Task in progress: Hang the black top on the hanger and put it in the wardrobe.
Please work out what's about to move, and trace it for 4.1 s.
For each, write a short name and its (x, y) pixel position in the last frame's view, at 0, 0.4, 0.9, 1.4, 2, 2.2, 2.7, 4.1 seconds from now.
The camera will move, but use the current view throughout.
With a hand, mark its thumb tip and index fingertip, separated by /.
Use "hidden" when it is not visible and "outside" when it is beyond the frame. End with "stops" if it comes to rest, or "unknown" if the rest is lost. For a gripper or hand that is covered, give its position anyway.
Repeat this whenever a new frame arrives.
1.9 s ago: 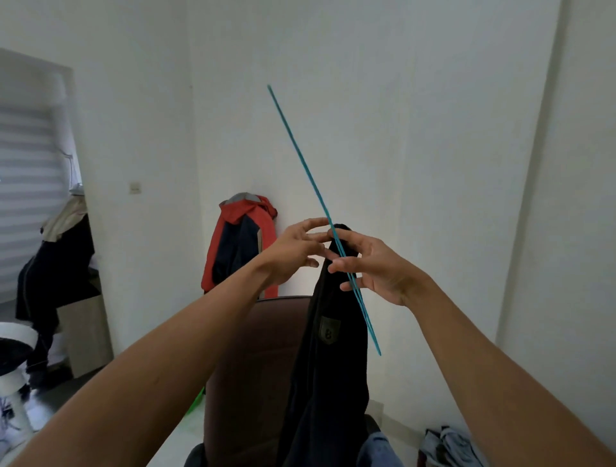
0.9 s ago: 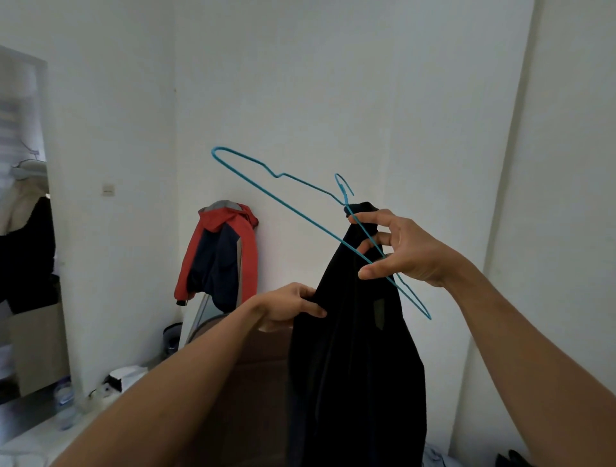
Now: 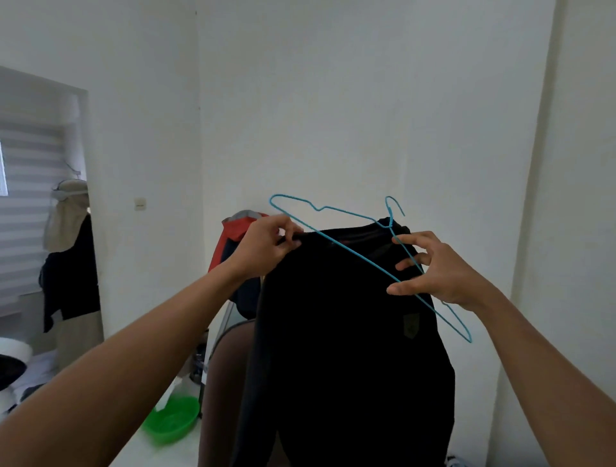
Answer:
black long-sleeved top: (346, 347) (366, 349) (391, 344) (357, 359) (373, 349) (376, 344) (356, 345) (386, 358)
teal wire hanger: (375, 246) (394, 254) (431, 270) (457, 260) (424, 251) (422, 236) (373, 225) (391, 218)
left hand: (296, 243)/(291, 241) (313, 239)/(317, 237) (332, 222)/(352, 209) (347, 245)/(378, 238) (406, 251)/(418, 218) (398, 252)/(414, 211) (356, 242)/(354, 199) (356, 267)/(353, 226)
right hand: (391, 292)/(389, 239) (409, 304)/(405, 245) (437, 327)/(444, 256) (452, 305)/(473, 235) (408, 293)/(431, 233) (404, 290)/(431, 222) (453, 275)/(474, 253) (423, 229)/(413, 224)

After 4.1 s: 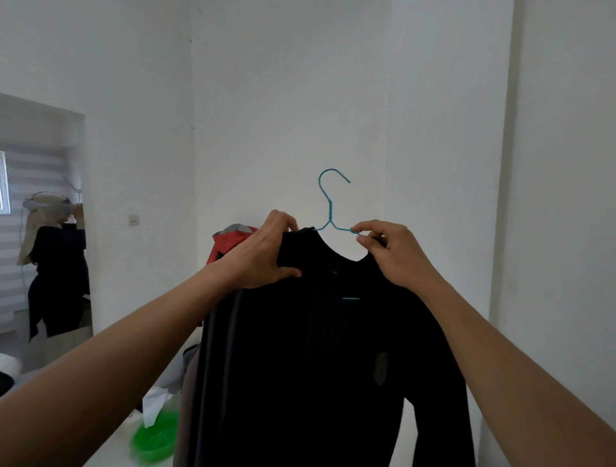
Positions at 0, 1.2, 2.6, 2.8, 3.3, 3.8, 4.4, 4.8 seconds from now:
black long-sleeved top: (322, 356) (349, 360) (355, 346) (356, 345) (368, 345) (362, 347) (328, 342) (317, 338)
teal wire hanger: (330, 226) (357, 229) (357, 225) (363, 221) (372, 219) (370, 227) (318, 208) (299, 198)
left hand: (299, 272)/(295, 234) (266, 260)/(270, 263) (252, 252)/(255, 248) (247, 252)/(252, 239) (259, 270)/(264, 256) (268, 273)/(270, 251) (267, 289)/(277, 218) (259, 289)/(263, 216)
right hand: (360, 236)/(350, 231) (386, 240)/(375, 236) (386, 235)/(373, 230) (390, 232)/(379, 226) (399, 232)/(387, 226) (398, 239)/(388, 236) (399, 251)/(396, 246) (388, 261)/(400, 226)

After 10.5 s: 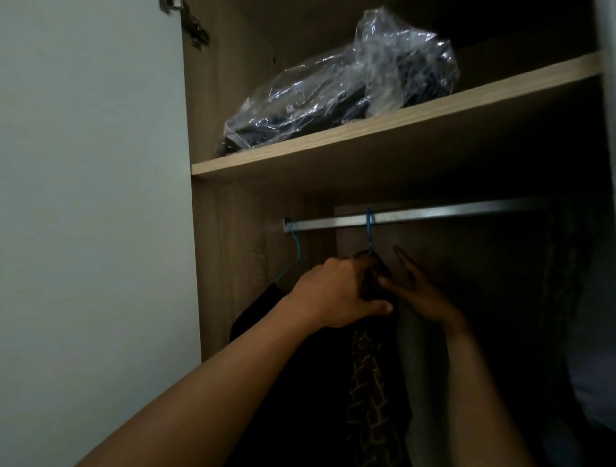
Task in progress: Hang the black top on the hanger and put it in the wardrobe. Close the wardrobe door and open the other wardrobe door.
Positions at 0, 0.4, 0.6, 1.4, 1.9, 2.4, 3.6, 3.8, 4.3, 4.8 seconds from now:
brown patterned shirt on a blue hanger: (373, 371) (337, 362) (308, 358) (291, 370) (290, 371) (324, 402) (324, 402) (324, 402) (324, 402) hidden
white wardrobe door with a slanted handle: (96, 221) (96, 221) (96, 221) (96, 221) (96, 221) (96, 221) outside outside hidden outside
left hand: (390, 303)/(381, 273) (314, 313)/(324, 282) (285, 312)/(296, 284) (256, 315)/(273, 269) (267, 351)/(267, 283) outside/(91, 345) unknown
right hand: (378, 284)/(392, 249) (324, 283)/(338, 245) (295, 282)/(309, 244) (274, 293)/(301, 245) (283, 287)/(309, 244) (193, 363)/(227, 278) unknown

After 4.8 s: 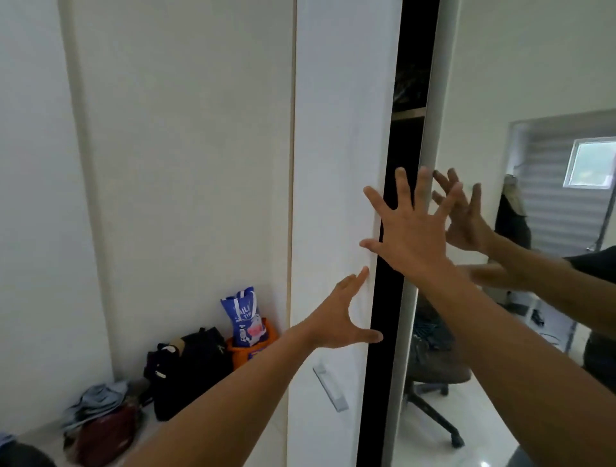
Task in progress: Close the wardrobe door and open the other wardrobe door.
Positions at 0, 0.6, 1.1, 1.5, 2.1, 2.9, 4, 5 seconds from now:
white wardrobe door with a slanted handle: (337, 231) (348, 251) (347, 251) (338, 336) stops
left hand: (386, 331)/(367, 265) (417, 334)/(395, 268) (416, 343)/(390, 281) (397, 373)/(375, 296) outside outside unknown
right hand: (359, 237)/(371, 183) (403, 227)/(408, 188) (398, 245)/(405, 210) (413, 290)/(420, 256) outside outside unknown

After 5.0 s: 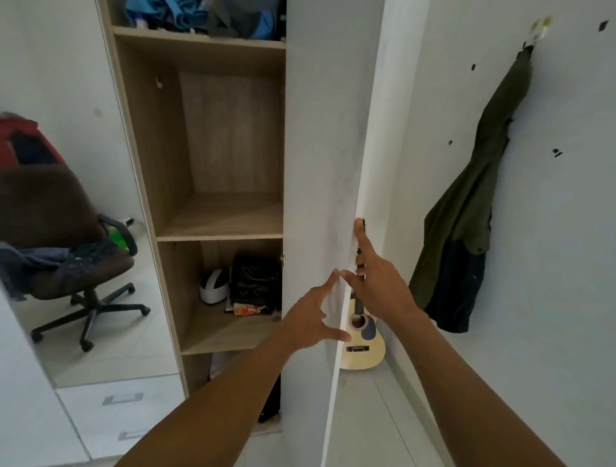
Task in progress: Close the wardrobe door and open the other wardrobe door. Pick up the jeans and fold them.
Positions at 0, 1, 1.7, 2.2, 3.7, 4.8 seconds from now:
glossy white wardrobe door: (322, 221) (316, 243) hidden hidden hidden hidden
dark grey T-shirt: (72, 270) (72, 270) (72, 270) (72, 270) hidden outside
left hand: (356, 334)/(336, 268) (172, 404)/(152, 361) outside unknown
right hand: (337, 269)/(360, 219) (200, 356)/(209, 323) outside outside unknown

